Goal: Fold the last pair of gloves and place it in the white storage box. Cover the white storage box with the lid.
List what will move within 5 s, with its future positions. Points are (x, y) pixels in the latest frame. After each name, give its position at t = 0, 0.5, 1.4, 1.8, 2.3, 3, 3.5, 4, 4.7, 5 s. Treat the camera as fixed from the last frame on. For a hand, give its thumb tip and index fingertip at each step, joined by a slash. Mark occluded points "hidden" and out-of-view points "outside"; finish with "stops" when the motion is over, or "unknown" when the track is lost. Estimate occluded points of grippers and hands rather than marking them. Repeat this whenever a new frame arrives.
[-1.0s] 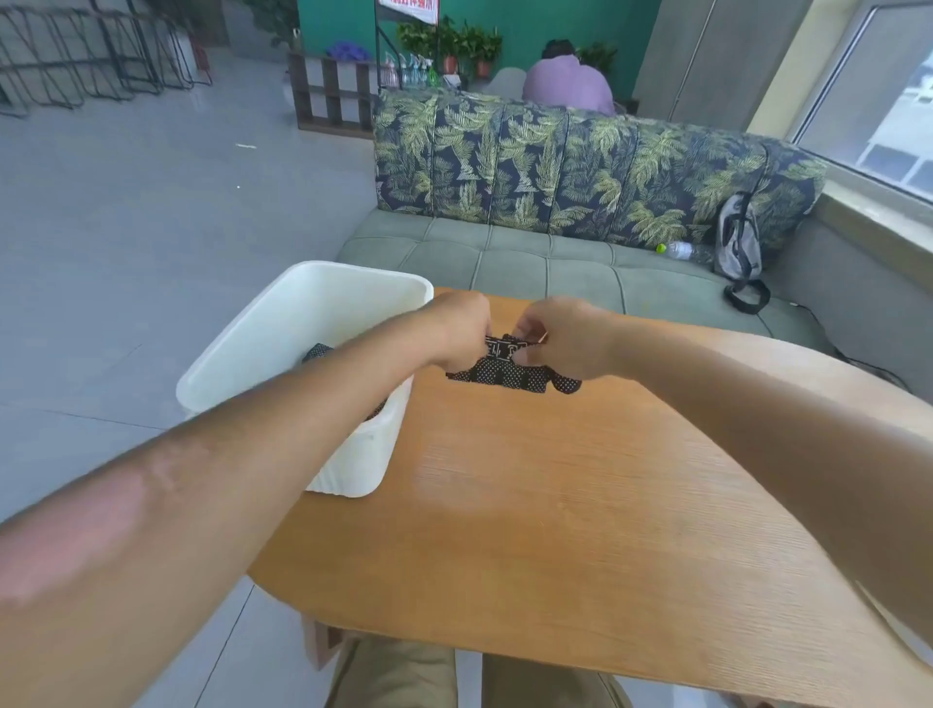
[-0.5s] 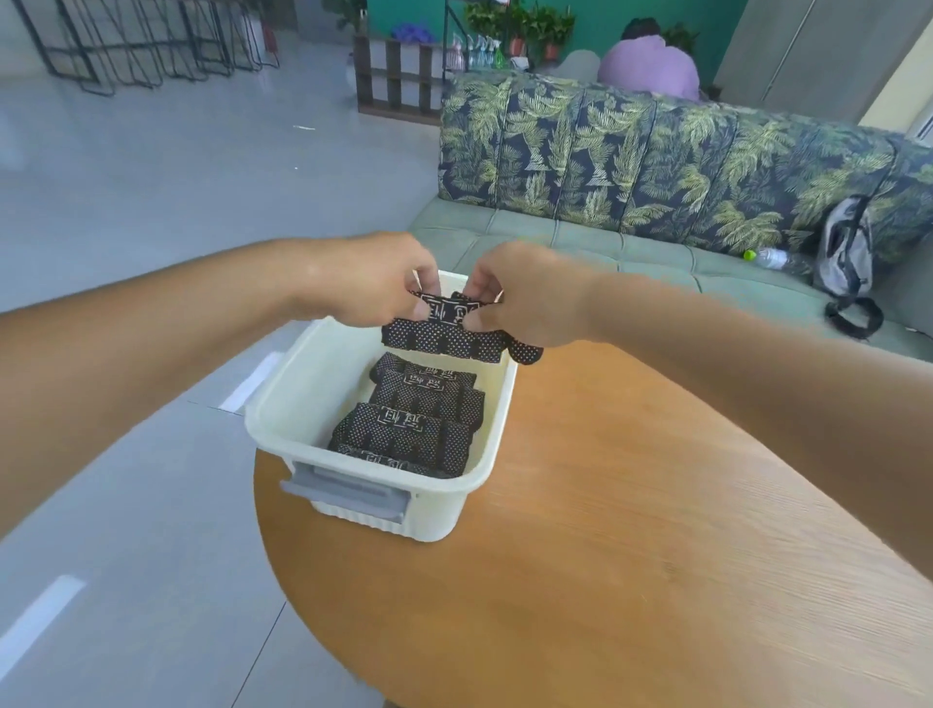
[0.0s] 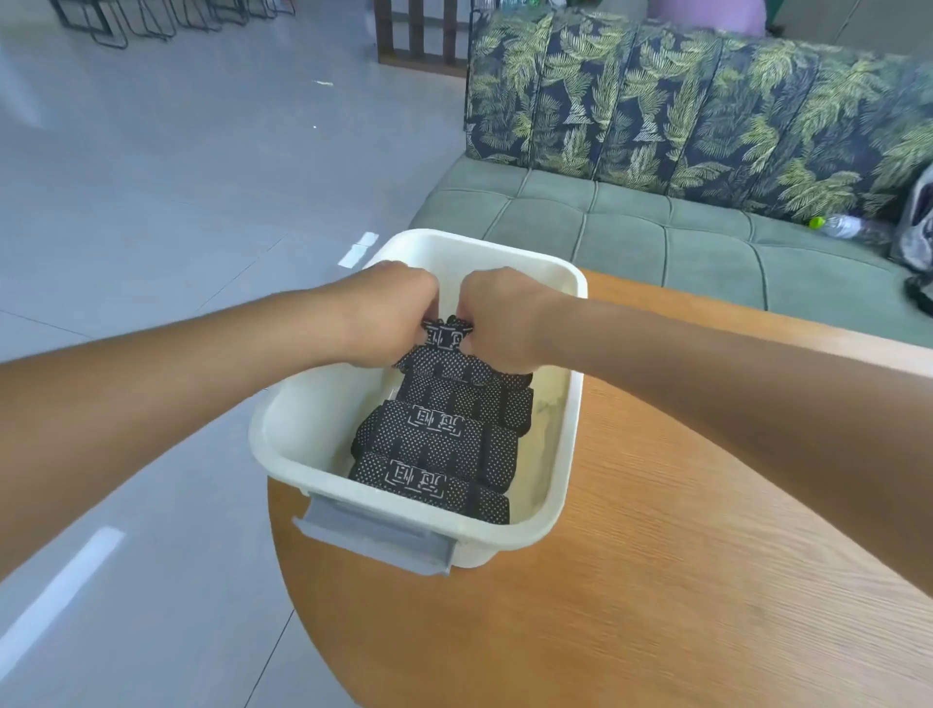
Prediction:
folded black dotted gloves: (455, 352) (461, 358) (500, 374) (500, 374) (500, 374) (500, 374) (500, 374) (500, 374) hidden hidden
white box lid with gray handle: hidden hidden hidden outside outside outside outside (918, 415) (443, 348) (431, 369)
left hand: (417, 330)/(421, 324) (435, 341)/(433, 340) (518, 348)/(502, 353) (834, 470)/(813, 485) outside outside outside outside/(837, 621) (339, 469)/(348, 522) (310, 463)/(312, 507)
right hand: (473, 331)/(480, 333) (473, 342)/(479, 335) (637, 305)/(619, 314) (910, 499)/(889, 497) outside outside outside outside (496, 261)/(471, 273) (455, 294)/(483, 315)

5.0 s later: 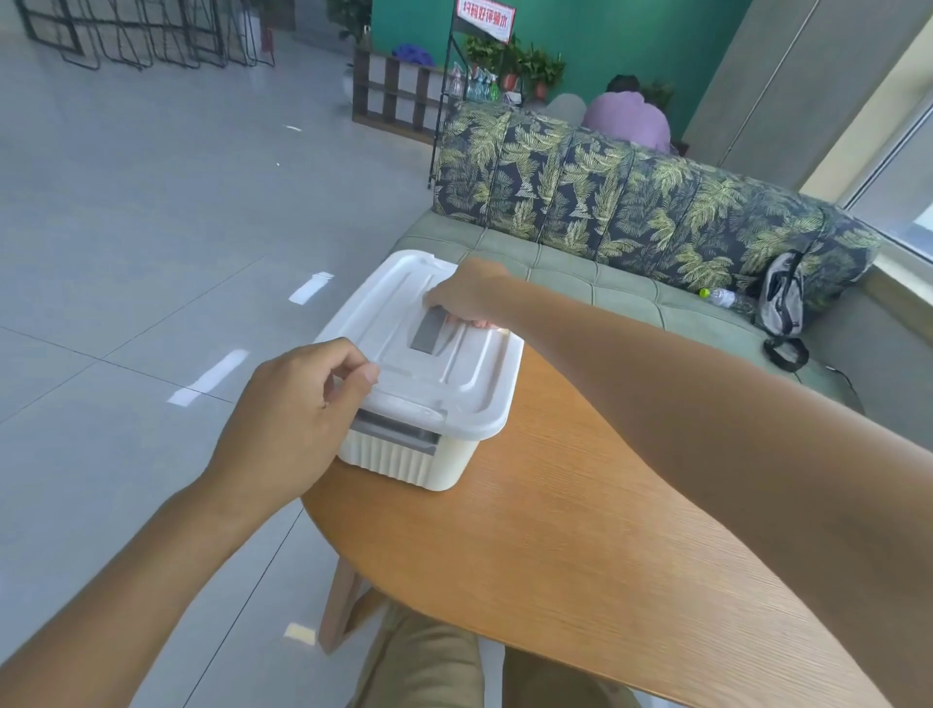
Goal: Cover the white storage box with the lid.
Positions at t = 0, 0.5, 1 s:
left hand: (368, 366)/(367, 391) (419, 435)/(419, 385) (406, 431)/(416, 381)
right hand: (440, 298)/(459, 311) (454, 256)/(474, 254) (447, 261)/(475, 280)

